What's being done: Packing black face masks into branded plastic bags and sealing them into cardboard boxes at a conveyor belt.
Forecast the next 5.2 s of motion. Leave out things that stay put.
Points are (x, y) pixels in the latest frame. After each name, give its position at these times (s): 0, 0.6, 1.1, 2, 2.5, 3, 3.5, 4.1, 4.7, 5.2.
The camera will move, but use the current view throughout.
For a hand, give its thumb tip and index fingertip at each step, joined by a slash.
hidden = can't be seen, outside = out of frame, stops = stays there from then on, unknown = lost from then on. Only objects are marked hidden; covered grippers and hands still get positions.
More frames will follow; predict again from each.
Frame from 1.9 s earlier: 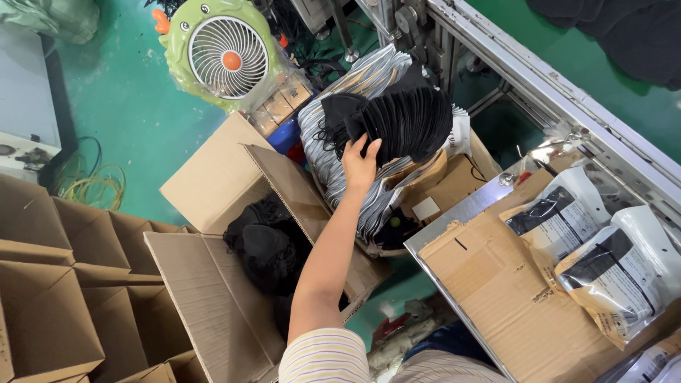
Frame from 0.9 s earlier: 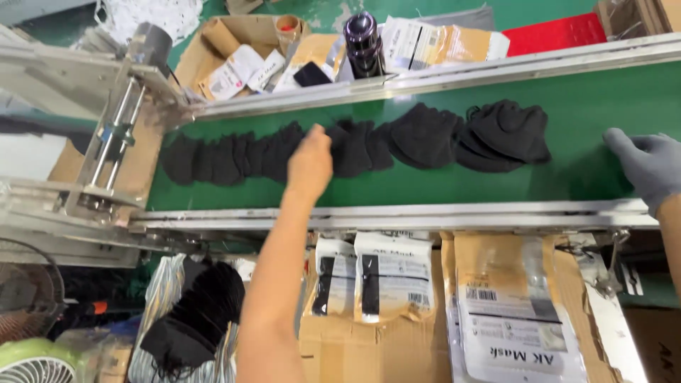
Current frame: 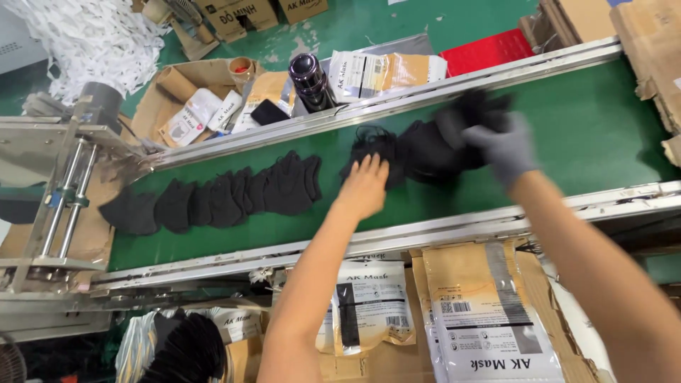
bunch of black face masks: (458, 136) (462, 178) (474, 295) (492, 283) (535, 320) (512, 344) (513, 349) hidden hidden hidden
AK Mask plastic bag: (484, 317) (484, 317) (484, 317) (484, 317) (484, 315) (467, 323) (465, 353) outside (323, 327) (322, 324)
left hand: (376, 184)/(378, 155) (378, 190)/(363, 163) (465, 321)/(435, 245) (465, 368)/(473, 344) (493, 363)/(491, 356) (498, 347)/(501, 327) outside/(514, 358) (425, 363)/(432, 356) (311, 289)/(274, 271) (271, 201)/(267, 185)
right hand: (470, 132)/(485, 117) (459, 183)/(487, 149) (488, 311)/(487, 253) (498, 311)/(486, 270) (530, 327)/(530, 288) (504, 352)/(497, 336) (502, 362)/(488, 351) (464, 370)/(458, 350) (435, 288)/(430, 282) (541, 193)/(542, 198)

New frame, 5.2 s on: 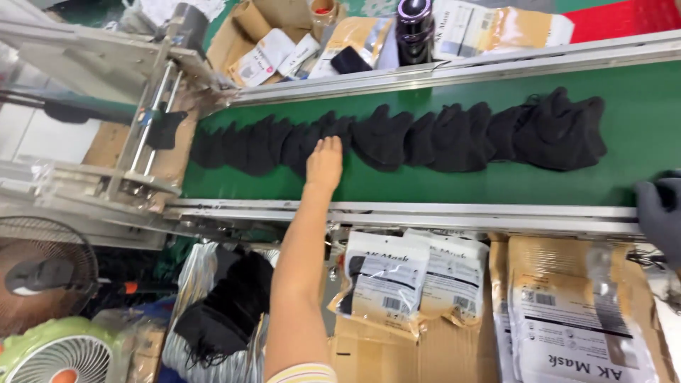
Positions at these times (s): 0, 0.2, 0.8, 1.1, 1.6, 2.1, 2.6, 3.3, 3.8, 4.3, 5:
bunch of black face masks: (553, 133) (553, 133) (541, 141) (560, 149) (593, 255) (562, 282) (558, 291) (634, 334) (638, 357) outside hidden
AK Mask plastic bag: (575, 319) (575, 319) (575, 319) (575, 319) (575, 319) (575, 319) (575, 319) (557, 315) (572, 307) outside (454, 316)
left hand: (337, 154)/(336, 137) (353, 144)/(350, 122) (460, 151)/(458, 124) (461, 153)/(471, 122) (577, 303)/(532, 201) (537, 324)/(549, 235) (522, 296)/(556, 234) (556, 366)/(561, 349) (566, 343)/(580, 316) outside/(602, 368) (430, 259)/(423, 258)
right hand: (648, 196)/(646, 202) (644, 195)/(651, 202) (579, 133)/(621, 143) (561, 152)/(582, 131) (610, 285)/(622, 244) (540, 308)/(575, 235) (533, 309)/(528, 271) (626, 356)/(630, 303) (597, 349)/(583, 332) outside (508, 329)/(512, 326)

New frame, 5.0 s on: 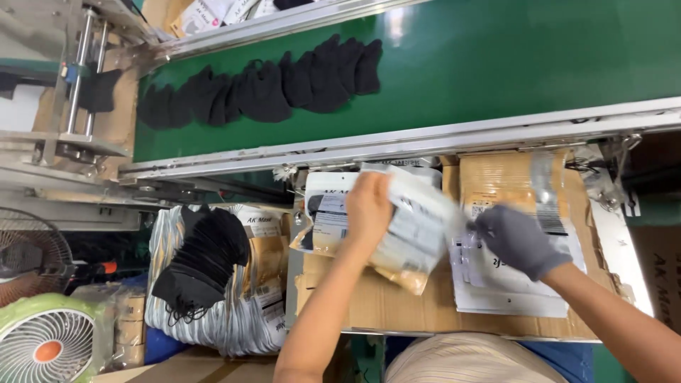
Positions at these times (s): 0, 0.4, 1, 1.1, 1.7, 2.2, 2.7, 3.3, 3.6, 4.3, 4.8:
AK Mask plastic bag: (410, 227) (386, 205) (478, 192) hidden hidden hidden hidden hidden hidden hidden hidden
AK Mask cardboard box: outside outside outside outside (616, 292) (619, 299) (650, 305) (669, 319) outside outside outside
left hand: (386, 181)/(381, 182) (346, 220)/(304, 194) unknown
right hand: (466, 239)/(471, 237) (389, 247)/(367, 203) (583, 259)/(608, 229) outside outside outside outside outside outside outside outside

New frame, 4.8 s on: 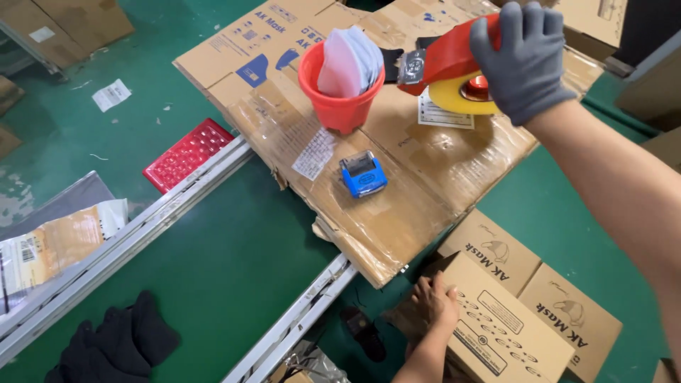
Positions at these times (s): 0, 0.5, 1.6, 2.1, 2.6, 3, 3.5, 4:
AK Mask cardboard box: (498, 324) (495, 330) (493, 328) (489, 322) (489, 322) (489, 322) (496, 324) (483, 324)
red tape dispenser with clear tape roll: (468, 69) (458, 141) (515, 335) (515, 342) (517, 341) (509, 340) (506, 339) outside
left hand: (453, 288)/(439, 270) (452, 291)/(439, 272) (436, 288)/(425, 270) (451, 290)/(451, 298) (422, 263)/(419, 272) (406, 274)/(398, 272) (433, 285)/(423, 274) (489, 366)/(483, 322)
right hand: (498, 41)/(497, 26) (435, 197)/(433, 140) (535, 355)/(499, 311) (543, 359)/(504, 317) (535, 356)/(505, 315) (515, 340)/(497, 310) (512, 341)/(489, 307) outside

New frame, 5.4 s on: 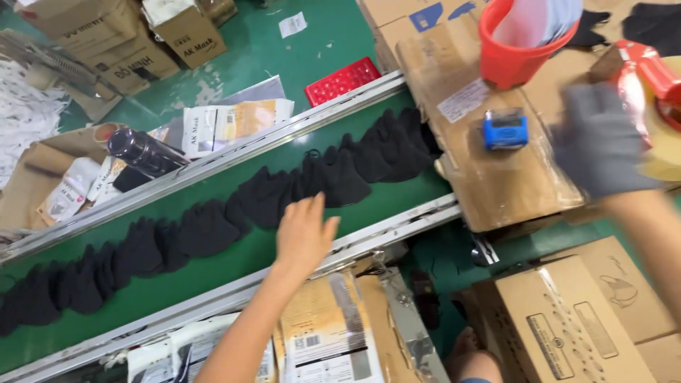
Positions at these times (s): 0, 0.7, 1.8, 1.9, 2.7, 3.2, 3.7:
bunch of black face masks: (392, 147) (374, 171) (340, 177) (350, 180) (300, 311) (314, 319) (346, 332)
left hand: (342, 222)/(330, 199) (359, 203)/(344, 165) (303, 213)/(291, 181) (321, 222)/(305, 189) (301, 352)/(280, 294) (317, 340)/(305, 275) outside/(357, 359)
right hand: (532, 142)/(549, 113) (389, 153)/(405, 127) (344, 175)/(365, 143) (352, 184)/(379, 150) (319, 327)/(317, 285) (321, 339)/(322, 287) (359, 331)/(345, 304)

